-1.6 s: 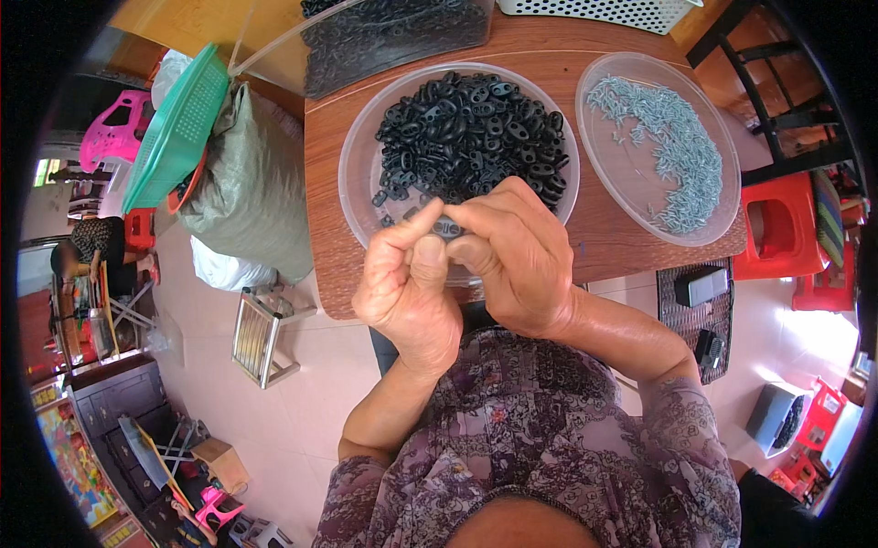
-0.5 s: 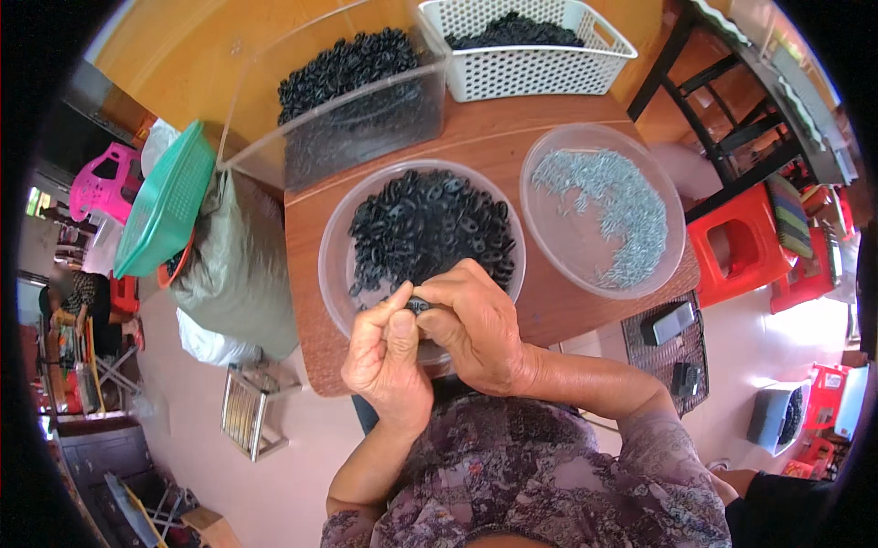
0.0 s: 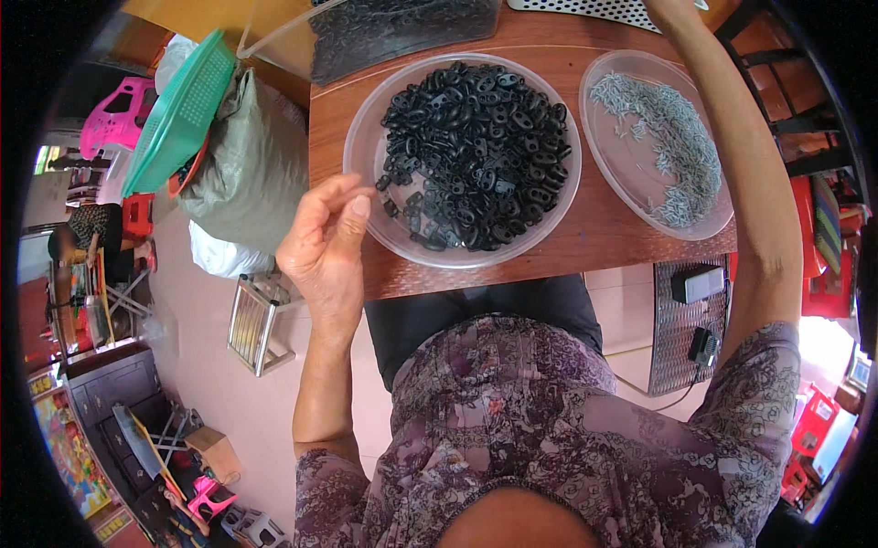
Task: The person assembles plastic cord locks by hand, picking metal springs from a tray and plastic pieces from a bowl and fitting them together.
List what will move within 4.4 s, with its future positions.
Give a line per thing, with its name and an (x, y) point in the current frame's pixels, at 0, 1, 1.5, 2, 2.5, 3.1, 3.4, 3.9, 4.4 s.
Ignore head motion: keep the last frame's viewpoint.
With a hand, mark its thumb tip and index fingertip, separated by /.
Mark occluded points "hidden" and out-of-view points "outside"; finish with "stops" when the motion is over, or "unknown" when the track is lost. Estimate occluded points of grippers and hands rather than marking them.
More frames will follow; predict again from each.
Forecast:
small black plastic cord lock plunger: hidden hidden (406, 197) (424, 209) (433, 215) (450, 229) (455, 231) (462, 237) (465, 238)
left hand: (377, 194)/(366, 171) (417, 210)/(420, 189) (406, 204)/(405, 194) (431, 212)/(424, 200) (439, 216)/(434, 208) (453, 230)/(449, 221) (458, 232)/(454, 223) (466, 239)/(459, 229) (468, 241)/(464, 231)
right hand: outside (652, 148)/(650, 137) (645, 141)/(651, 137) (636, 146)/(640, 142) (655, 143)/(650, 132) (649, 149)/(647, 140) (648, 162)/(650, 151) (623, 161)/(621, 152) (618, 163)/(619, 155)

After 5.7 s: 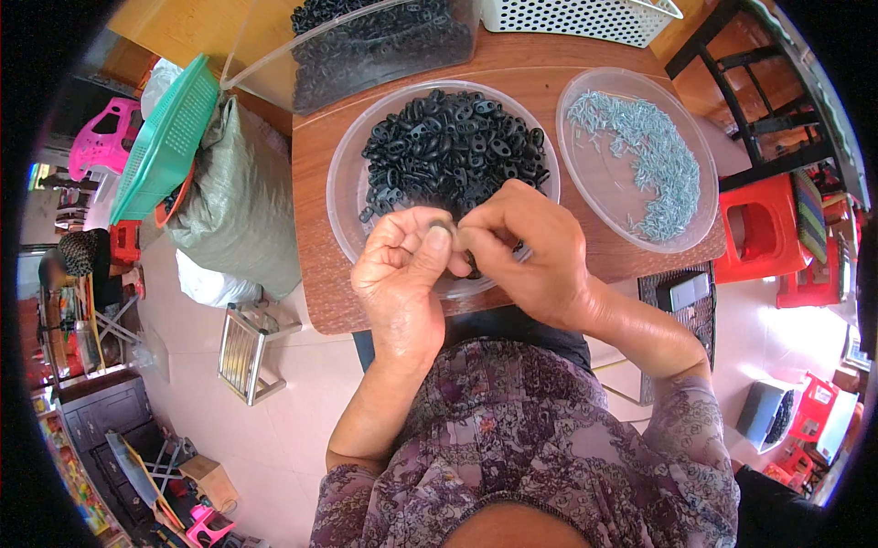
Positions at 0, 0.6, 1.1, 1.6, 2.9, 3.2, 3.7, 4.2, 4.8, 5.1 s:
small black plastic cord lock plunger: (440, 225) (428, 231) (433, 235) (435, 226) hidden hidden hidden (444, 270) (431, 261) (426, 258)
small metal spring: (454, 229) (441, 233) hidden hidden hidden hidden hidden (467, 280) (442, 263) (437, 262)
left hand: (439, 226)/(437, 217) (429, 235)/(427, 221) (436, 242)/(430, 227) (417, 220)/(432, 218) (461, 226)/(442, 194) (436, 221)/(432, 205) (474, 245)/(467, 240) (439, 269)/(445, 263) (425, 262)/(433, 263) (424, 263)/(428, 257)
right hand: (477, 237)/(474, 235) (464, 232)/(469, 242) (452, 236)/(460, 239) (475, 233)/(480, 235) (459, 228)/(467, 228) (456, 226)/(460, 233) (511, 236)/(506, 249) (482, 277)/(475, 279) (460, 261)/(457, 267) (453, 259)/(451, 265)

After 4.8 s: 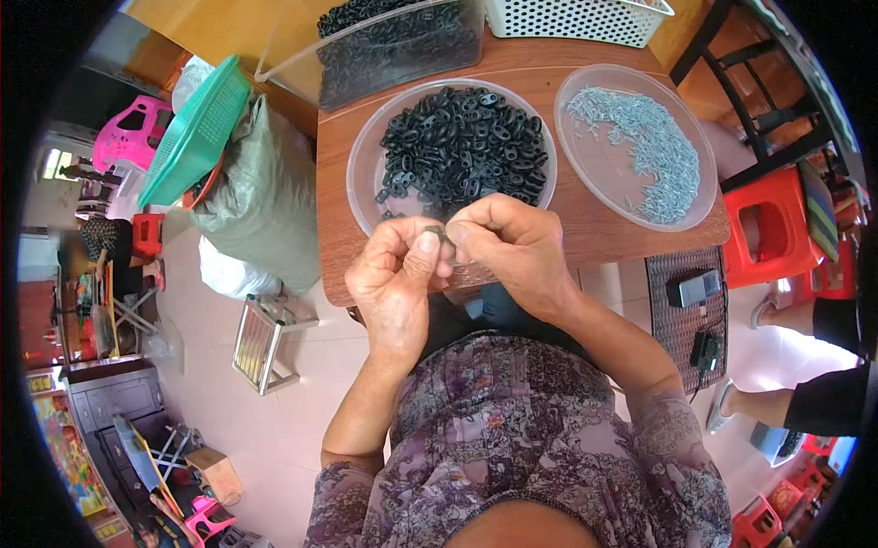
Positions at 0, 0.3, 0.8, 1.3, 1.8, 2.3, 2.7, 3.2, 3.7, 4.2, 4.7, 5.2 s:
small black plastic cord lock plunger: (435, 230) (431, 228) (426, 228) (426, 229) (426, 231) (424, 228) (425, 224) (416, 220) stops
small metal spring: (444, 232) (440, 230) (434, 228) (434, 231) hidden hidden hidden (426, 221) (430, 219) hidden hidden hidden
right hand: (461, 229)/(459, 236) (454, 227)/(453, 234) (450, 228)/(453, 235) (449, 236)/(444, 233) (448, 233)/(445, 233) (446, 223)/(441, 229) (443, 230)/(449, 227) (441, 228)/(444, 227) (445, 218)/(445, 220) (438, 222)/(444, 221) (439, 220)/(443, 219) (436, 231)/(445, 225)

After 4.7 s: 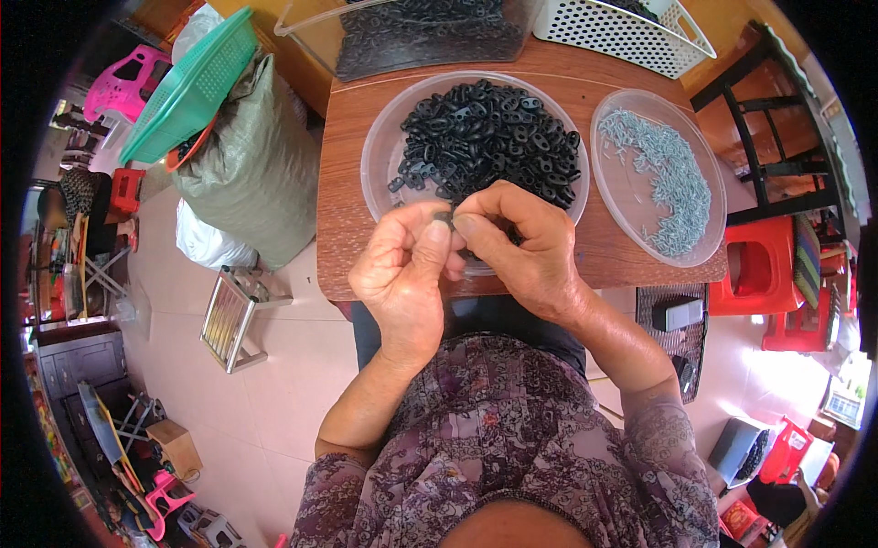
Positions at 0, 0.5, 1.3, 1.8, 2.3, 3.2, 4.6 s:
small black plastic cord lock plunger: (443, 216) (444, 222) (415, 218) (417, 210) (404, 174) (413, 179) (442, 202)
black oval cord lock housing: hidden hidden hidden hidden (425, 189) hidden (457, 183)
left hand: (441, 223)/(443, 211) (446, 228)/(449, 221) (412, 221)/(411, 206) (412, 212)/(413, 198) (410, 179)/(405, 173) (409, 180)/(407, 173) (439, 203)/(432, 188)
right hand: (466, 224)/(470, 224) (460, 235)/(472, 230) (479, 129)/(479, 116) (467, 142)/(472, 136) (440, 189)/(432, 196) (446, 233)/(427, 204) (474, 177)/(462, 173)

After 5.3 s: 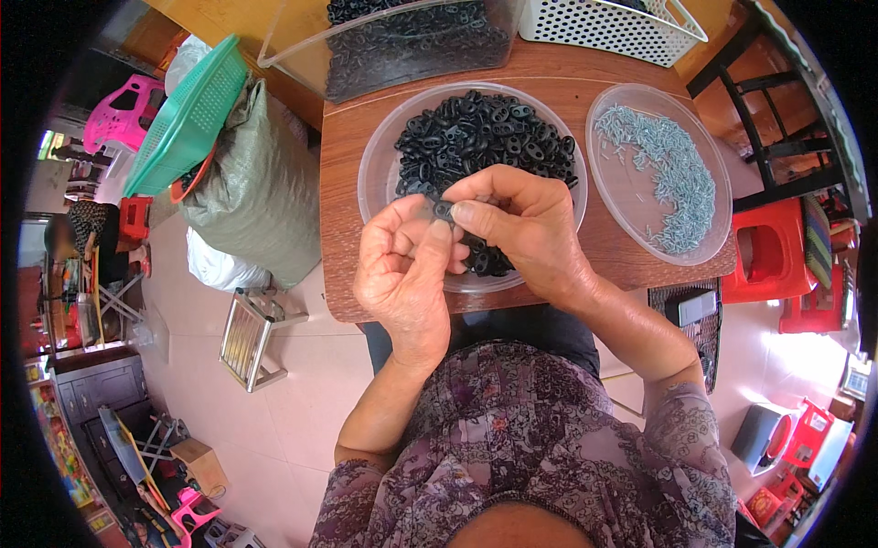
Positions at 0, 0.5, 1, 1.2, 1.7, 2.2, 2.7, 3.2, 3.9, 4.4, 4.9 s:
small black plastic cord lock plunger: (438, 216) (436, 217) (446, 227) (448, 229) (445, 237) hidden hidden hidden hidden hidden hidden
black oval cord lock housing: (444, 210) (443, 210) (450, 215) (451, 216) (448, 226) (453, 224) (476, 225) hidden hidden hidden hidden
left hand: (440, 223)/(421, 201) (440, 221)/(426, 186) (440, 229)/(432, 196) (441, 231)/(432, 200) (440, 239)/(426, 207) (447, 232)/(437, 204) (463, 232)/(455, 203) (408, 193)/(416, 177) (406, 206)/(417, 187) (412, 211)/(422, 195) (410, 197)/(415, 192)
right hand: (463, 209)/(454, 202) (462, 229)/(458, 209) (468, 241)/(463, 209) (468, 243)/(464, 210) (463, 247)/(463, 216) (469, 234)/(466, 205) (488, 240)/(489, 216) outside (609, 163)/(608, 151) (601, 164)/(608, 160) (598, 159)/(602, 163)

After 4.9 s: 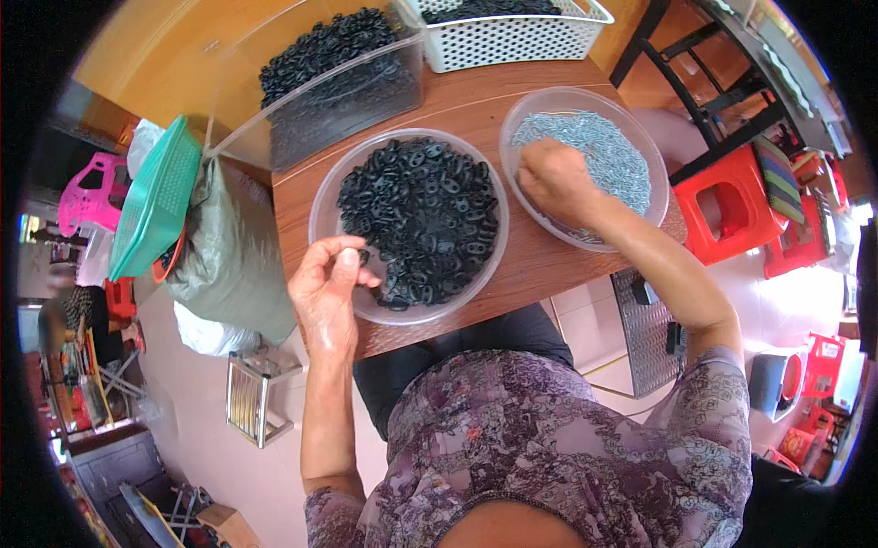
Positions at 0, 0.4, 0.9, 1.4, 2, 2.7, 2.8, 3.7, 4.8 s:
small black plastic cord lock plunger: (362, 256) (389, 249) (399, 258) (405, 261) (403, 262) (406, 267) (405, 266) (386, 261) (389, 269)
left hand: (355, 249)/(359, 243) (387, 246)/(389, 237) (390, 250)/(398, 251) (400, 258)/(401, 244) (401, 266)/(397, 248) (406, 275)/(402, 260) (404, 274)/(398, 259) (389, 265)/(379, 250) (385, 268)/(389, 262)
right hand: (525, 169)/(530, 171) (483, 209)/(481, 201) (421, 254)/(415, 247) (423, 258)/(417, 249) (424, 261)/(417, 241) (423, 263)/(417, 249) (422, 262)/(414, 247) (409, 267)/(415, 265) (431, 170)/(432, 160)

